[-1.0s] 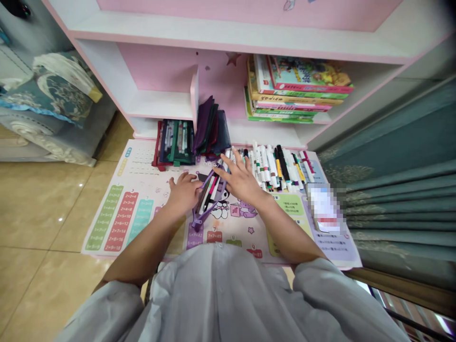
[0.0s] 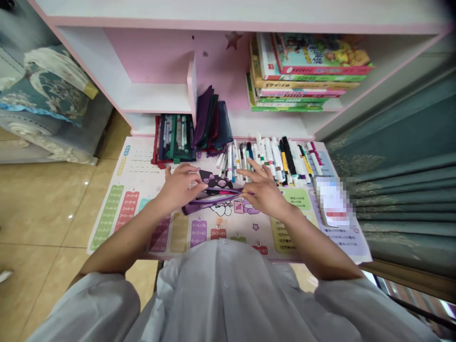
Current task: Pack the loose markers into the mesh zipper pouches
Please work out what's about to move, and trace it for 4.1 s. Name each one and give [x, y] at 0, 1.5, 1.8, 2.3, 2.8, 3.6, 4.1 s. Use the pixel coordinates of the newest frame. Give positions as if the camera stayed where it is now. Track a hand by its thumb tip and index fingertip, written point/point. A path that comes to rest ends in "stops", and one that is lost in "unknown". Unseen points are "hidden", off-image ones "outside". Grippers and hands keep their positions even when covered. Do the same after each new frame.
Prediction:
purple mesh pouch filled with markers: [212, 198] [232, 193] stops
left hand: [203, 186]/[200, 187] [197, 195]/[196, 195] stops
right hand: [240, 192]/[247, 199] [200, 196]/[205, 197] [202, 195]/[206, 199] [206, 191]/[208, 197] [207, 191]/[209, 198] stops

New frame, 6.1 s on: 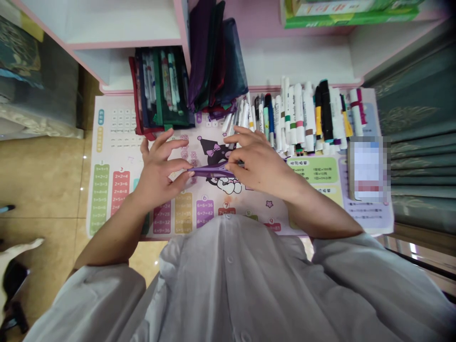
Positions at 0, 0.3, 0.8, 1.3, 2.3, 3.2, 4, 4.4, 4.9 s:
purple mesh pouch filled with markers: [237, 169] [236, 168] [234, 168] [234, 168] [232, 166] [230, 164] [227, 163] stops
left hand: [193, 173]/[190, 173] [192, 171]/[188, 172] [191, 169]/[186, 171] [190, 169]/[187, 170] [188, 164]/[183, 167] [185, 163]/[179, 166] [183, 165]/[179, 166] stops
right hand: [228, 163]/[231, 174] [230, 161]/[233, 173] [236, 160]/[237, 171] [238, 158]/[238, 169] [245, 155]/[246, 168] [251, 154]/[250, 168] [254, 153]/[254, 165] [256, 152]/[259, 165] [259, 150]/[263, 163]

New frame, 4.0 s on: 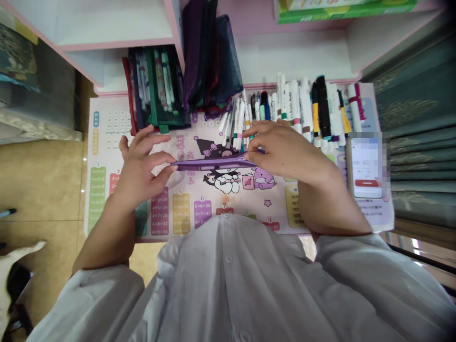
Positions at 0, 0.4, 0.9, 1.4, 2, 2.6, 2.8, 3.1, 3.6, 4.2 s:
purple mesh pouch filled with markers: [223, 162] [222, 162] [220, 161] [218, 159] [216, 158] [215, 157] [215, 157] [215, 157] [217, 159] [231, 166]
left hand: [178, 166]/[175, 167] [176, 165]/[172, 166] [176, 165]/[172, 167] [174, 164]/[169, 166] [174, 163]/[169, 165] [173, 162]/[167, 167] [172, 163]/[166, 166] [171, 164]/[167, 167] [176, 170]/[175, 170] [201, 170]/[200, 178]
right hand: [249, 152]/[250, 164] [251, 151]/[255, 164] [255, 150]/[259, 163] [259, 147]/[264, 159] [263, 144]/[270, 156] [270, 140]/[276, 151] [273, 138]/[276, 149] [273, 139]/[276, 148] [277, 137]/[272, 147] [277, 134]/[268, 147]

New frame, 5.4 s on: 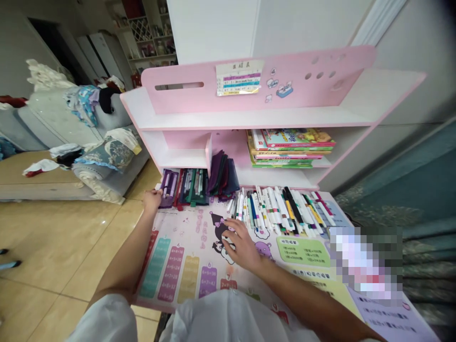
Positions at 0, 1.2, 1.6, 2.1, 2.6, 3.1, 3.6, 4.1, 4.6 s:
empty purple mesh pouch: [215, 171] [219, 170] [220, 167] [237, 210] [229, 233] [239, 234] [246, 243] stops
right hand: [225, 237]/[223, 236] [229, 238]/[225, 237] [229, 237]/[224, 235] [262, 215]/[255, 204] [232, 223]/[235, 228] [236, 232]/[235, 234] [223, 231]/[224, 234] [219, 237]/[220, 239] [220, 237]/[221, 243]

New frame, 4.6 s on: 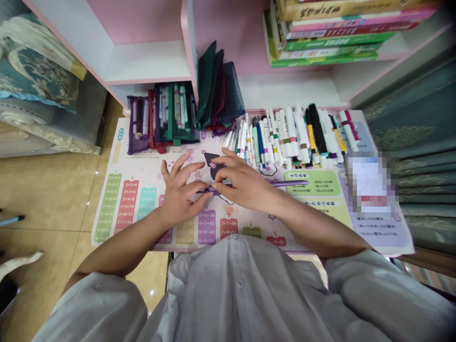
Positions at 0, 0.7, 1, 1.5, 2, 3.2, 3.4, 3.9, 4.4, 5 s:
right hand: [215, 183]/[218, 190] [220, 184]/[222, 192] [221, 184]/[224, 194] [222, 185]/[225, 194] [223, 185]/[226, 195] [229, 183]/[230, 194] [229, 183]/[232, 194] [233, 183]/[234, 192] [237, 182]/[235, 191] [238, 179]/[236, 189]

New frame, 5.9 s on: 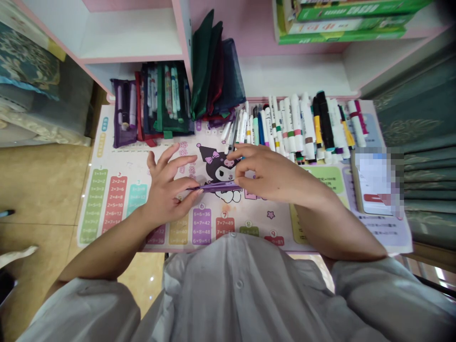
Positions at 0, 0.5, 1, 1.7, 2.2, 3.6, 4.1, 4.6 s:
empty purple mesh pouch: [246, 184] [245, 185] [243, 184] [244, 182] [244, 181] [244, 178] [241, 177] [239, 175]
right hand: [241, 176]/[241, 189] [245, 176]/[246, 187] [247, 175]/[252, 187] [253, 174]/[256, 187] [258, 175]/[260, 186] [270, 170]/[278, 181] [276, 167]/[282, 178] [281, 165]/[285, 175]

